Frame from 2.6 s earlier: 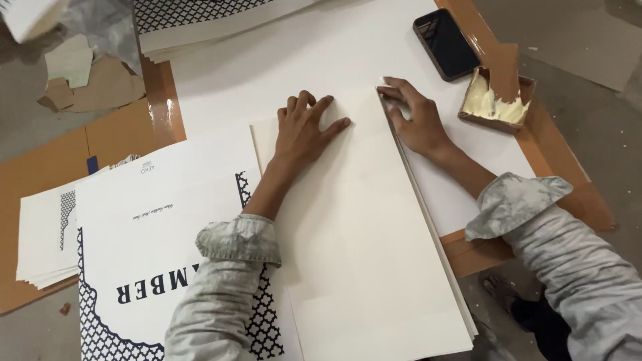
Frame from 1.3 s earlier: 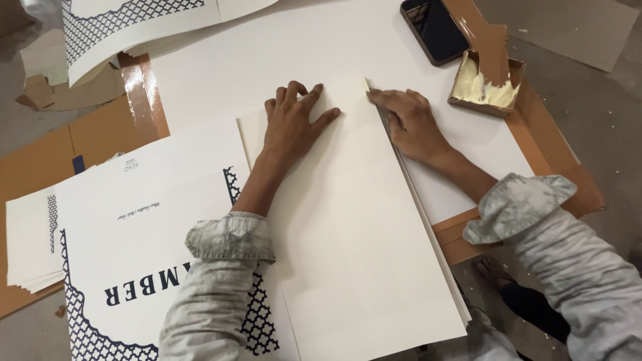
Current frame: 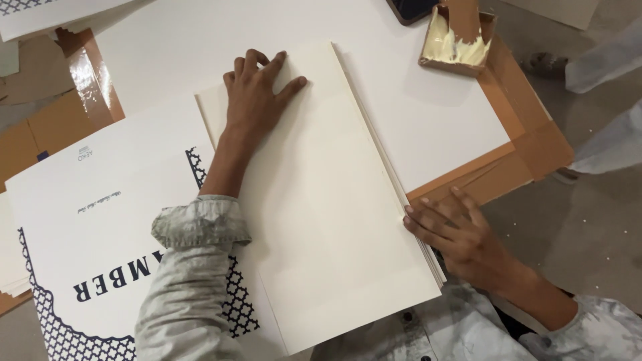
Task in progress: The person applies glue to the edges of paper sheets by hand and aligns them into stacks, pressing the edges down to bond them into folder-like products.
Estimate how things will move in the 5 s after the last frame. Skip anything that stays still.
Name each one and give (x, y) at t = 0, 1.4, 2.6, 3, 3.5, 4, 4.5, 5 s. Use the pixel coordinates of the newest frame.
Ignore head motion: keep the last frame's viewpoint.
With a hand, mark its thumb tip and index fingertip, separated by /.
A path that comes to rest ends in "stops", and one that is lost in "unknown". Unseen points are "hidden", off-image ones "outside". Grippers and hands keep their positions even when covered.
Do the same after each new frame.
left hand: (304, 83)/(282, 56) (299, 80)/(278, 56) (299, 82)/(279, 56) (297, 81)/(277, 55) (296, 80)/(275, 54) (296, 83)/(275, 58) (295, 75)/(274, 48) (251, 133)/(235, 69)
right hand: (441, 229)/(406, 220) (456, 266)/(451, 254) (443, 223)/(393, 224) (457, 276)/(418, 283) (395, 150)/(373, 121) (354, 74)/(318, 53) (452, 257)/(407, 263) (463, 198)/(451, 169)

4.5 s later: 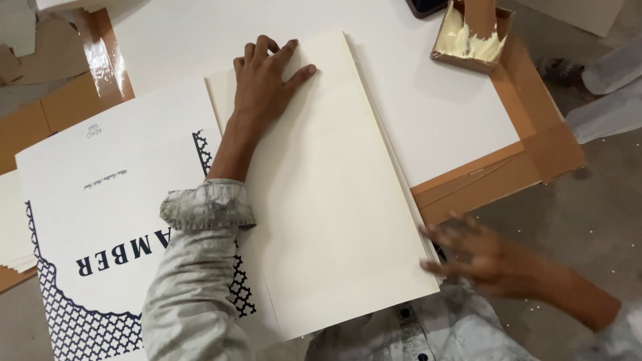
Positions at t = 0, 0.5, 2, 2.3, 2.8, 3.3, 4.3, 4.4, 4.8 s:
AMBER printed paper sheet: (244, 199) (259, 203) outside stops
left hand: (313, 71)/(293, 44) (267, 127)/(253, 63) (374, 161)/(362, 133) (368, 152)/(342, 110) (368, 148)/(344, 106) (368, 148)/(342, 106) (326, 67)/(303, 41) stops
right hand: (463, 259)/(418, 262) (477, 200)/(467, 170) (470, 78)/(482, 42) (465, 63)/(470, 32) (453, 60)/(463, 41) (454, 58)/(468, 35) (355, 38)/(346, 24) (352, 38)/(344, 25) (363, 44)/(348, 29)

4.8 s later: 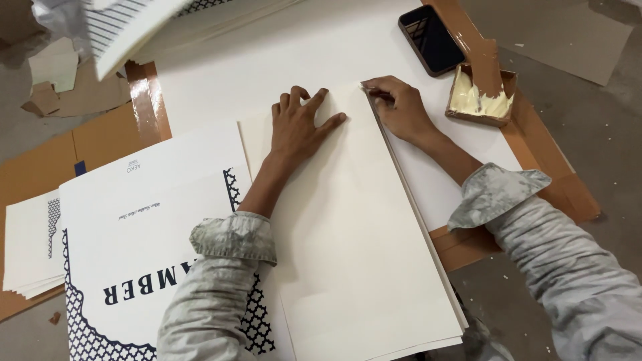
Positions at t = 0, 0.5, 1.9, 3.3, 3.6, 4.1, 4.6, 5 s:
right hand: (379, 99)/(366, 86) (392, 126)/(370, 112) (464, 316)/(443, 301) (394, 149)/(367, 133) (454, 272)/(419, 266) (460, 220)/(436, 194) (382, 97)/(358, 84) (379, 96)/(359, 75)

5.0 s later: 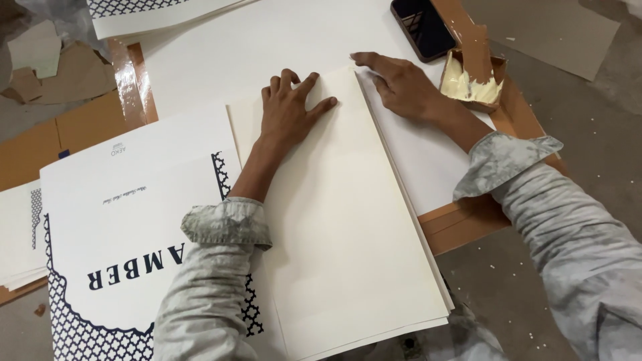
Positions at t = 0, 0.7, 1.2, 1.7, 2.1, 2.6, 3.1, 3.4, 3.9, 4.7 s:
AMBER printed paper sheet: (255, 231) (255, 231) (255, 231) (272, 218) (261, 208) outside stops
left hand: (335, 102)/(314, 75) (333, 102)/(313, 76) (331, 105)/(312, 75) (267, 135)/(251, 88) (291, 115)/(281, 63) (340, 95)/(332, 56) (347, 119)/(333, 82) (337, 113)/(322, 78) (325, 103)/(306, 77) (324, 102)/(304, 77)
right hand: (375, 80)/(355, 58) (406, 174)/(377, 163) (474, 318)/(441, 315) (469, 227)/(456, 193) (492, 196)/(488, 161) (468, 124)/(476, 98) (447, 97)/(458, 83) (451, 96)/(464, 78) (389, 92)/(380, 62) (388, 100)/(366, 79)

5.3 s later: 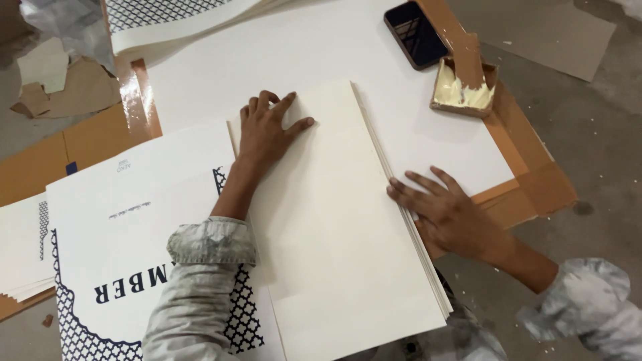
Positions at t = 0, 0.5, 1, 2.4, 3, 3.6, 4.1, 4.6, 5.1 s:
right hand: (413, 215)/(388, 187) (421, 193)/(401, 174) (372, 104)/(342, 86) (447, 111)/(458, 86) (399, 119)/(391, 97) (357, 91)/(343, 80) (379, 134)/(356, 120) (417, 212)/(386, 196) (451, 275)/(414, 264)

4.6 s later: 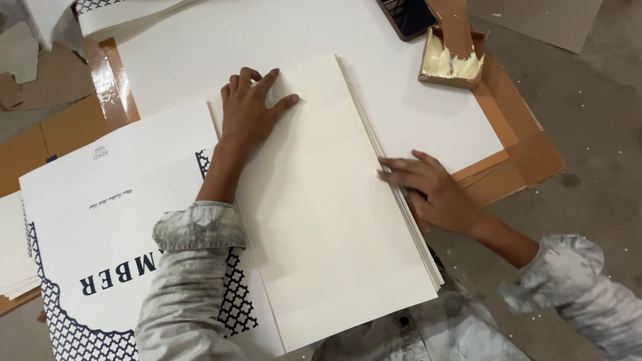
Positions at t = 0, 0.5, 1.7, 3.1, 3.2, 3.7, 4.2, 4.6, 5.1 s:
left hand: (296, 99)/(275, 73) (297, 99)/(276, 73) (293, 103)/(271, 75) (290, 103)/(270, 76) (291, 103)/(270, 77) (291, 104)/(270, 80) (290, 101)/(269, 77) (291, 99)/(269, 74) (284, 83)/(259, 62)
right hand: (411, 191)/(380, 176) (447, 253)/(410, 244) (357, 93)/(335, 65) (398, 155)/(377, 130) (372, 115)/(348, 87) (369, 142)/(342, 130) (464, 317)/(432, 311) (420, 235)/(402, 191) (426, 143)/(416, 103)

